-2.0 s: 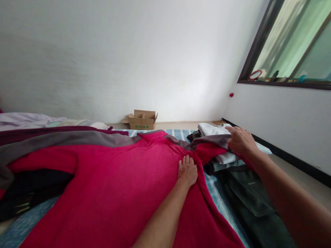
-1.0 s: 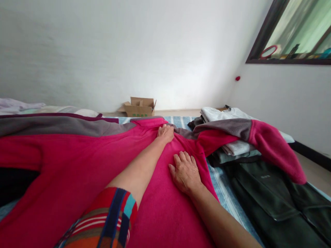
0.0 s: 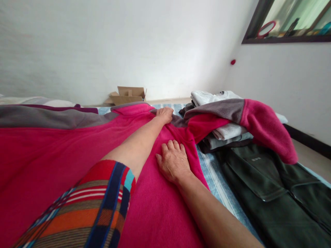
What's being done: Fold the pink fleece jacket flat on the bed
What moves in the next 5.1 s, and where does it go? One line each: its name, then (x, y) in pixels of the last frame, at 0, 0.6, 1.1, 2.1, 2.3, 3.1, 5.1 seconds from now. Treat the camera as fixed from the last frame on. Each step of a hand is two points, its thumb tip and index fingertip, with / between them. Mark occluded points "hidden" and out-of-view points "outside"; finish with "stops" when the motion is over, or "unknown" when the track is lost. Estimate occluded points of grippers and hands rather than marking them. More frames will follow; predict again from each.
pink and grey fleece jacket: (116, 141) (113, 144) (110, 148) (104, 159) (103, 164) (103, 164) (99, 157)
right hand: (157, 154)/(162, 149) (157, 154)/(162, 149) (159, 154)/(166, 146) (159, 155)/(166, 146) (160, 155)/(166, 146) (165, 154)/(169, 153) (160, 147)/(161, 150)

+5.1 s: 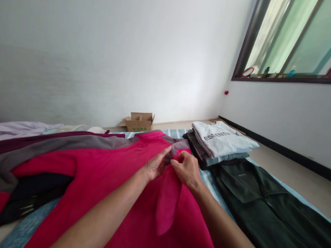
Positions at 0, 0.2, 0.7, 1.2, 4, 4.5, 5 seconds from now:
pink and grey fleece jacket: (132, 169) (129, 171) (140, 191) (117, 189) (99, 215) (102, 215) (102, 215)
left hand: (172, 158)/(173, 158) (171, 163)/(171, 162) (173, 144)/(171, 142) (127, 132)/(130, 130) (160, 176)/(158, 175) (154, 175)/(153, 174) (155, 178)/(153, 168)
right hand: (175, 161)/(175, 163) (178, 178)/(179, 178) (213, 211)/(213, 212) (179, 228)/(177, 226) outside outside outside

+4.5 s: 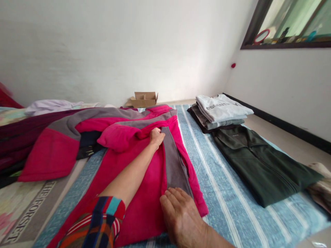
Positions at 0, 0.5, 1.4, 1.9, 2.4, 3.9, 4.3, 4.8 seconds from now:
pink and grey fleece jacket: (134, 155) (134, 155) (138, 163) (137, 165) (137, 165) (136, 151) (142, 152) (135, 142)
left hand: (164, 136)/(163, 135) (165, 137)/(163, 131) (187, 158)/(183, 149) (187, 159)/(183, 149) (188, 161)/(183, 149) (172, 166)/(174, 157) (162, 124)/(163, 124) (176, 112)/(172, 112)
right hand: (166, 213)/(160, 209) (157, 218)/(155, 208) (201, 216)/(197, 196) (204, 215)/(197, 214) (201, 219)/(191, 210) (163, 140)/(161, 136) (163, 140)/(161, 135) (161, 139)/(160, 131)

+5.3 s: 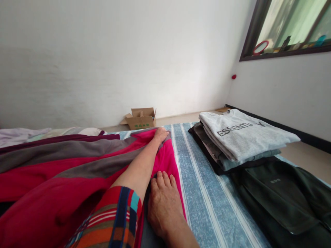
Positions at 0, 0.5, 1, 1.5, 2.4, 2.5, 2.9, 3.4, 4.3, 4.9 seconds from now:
pink and grey fleece jacket: (111, 187) (109, 185) (105, 183) (110, 184) (109, 183) (107, 182) (107, 184) (107, 187) (98, 198) (98, 198)

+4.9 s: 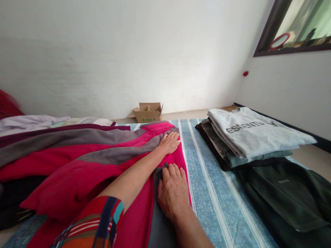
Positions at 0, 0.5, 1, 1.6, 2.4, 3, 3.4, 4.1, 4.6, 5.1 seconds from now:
pink and grey fleece jacket: (116, 178) (116, 178) (116, 178) (116, 178) (101, 239) (100, 233) outside outside outside outside
left hand: (180, 140)/(180, 135) (180, 141)/(179, 135) (175, 153)/(176, 148) (114, 229)/(127, 211) (59, 209)/(56, 204) (27, 181)/(22, 185) (61, 192)/(82, 177) outside outside outside
right hand: (163, 180)/(163, 170) (162, 182)/(166, 167) (163, 183)/(166, 169) (163, 186)/(166, 171) (165, 186)/(168, 172) (164, 186)/(167, 171) (164, 186)/(167, 171) (170, 182)/(170, 171) (170, 180)/(169, 171) (168, 181)/(167, 171)

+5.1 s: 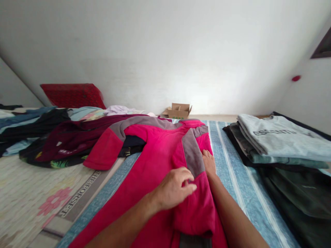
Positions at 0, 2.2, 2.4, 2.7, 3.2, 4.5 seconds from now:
pink and grey fleece jacket: (165, 165) (167, 161) (169, 160) (168, 159) (168, 159) (168, 162)
right hand: (197, 157)/(196, 152) (195, 133)/(193, 133) stops

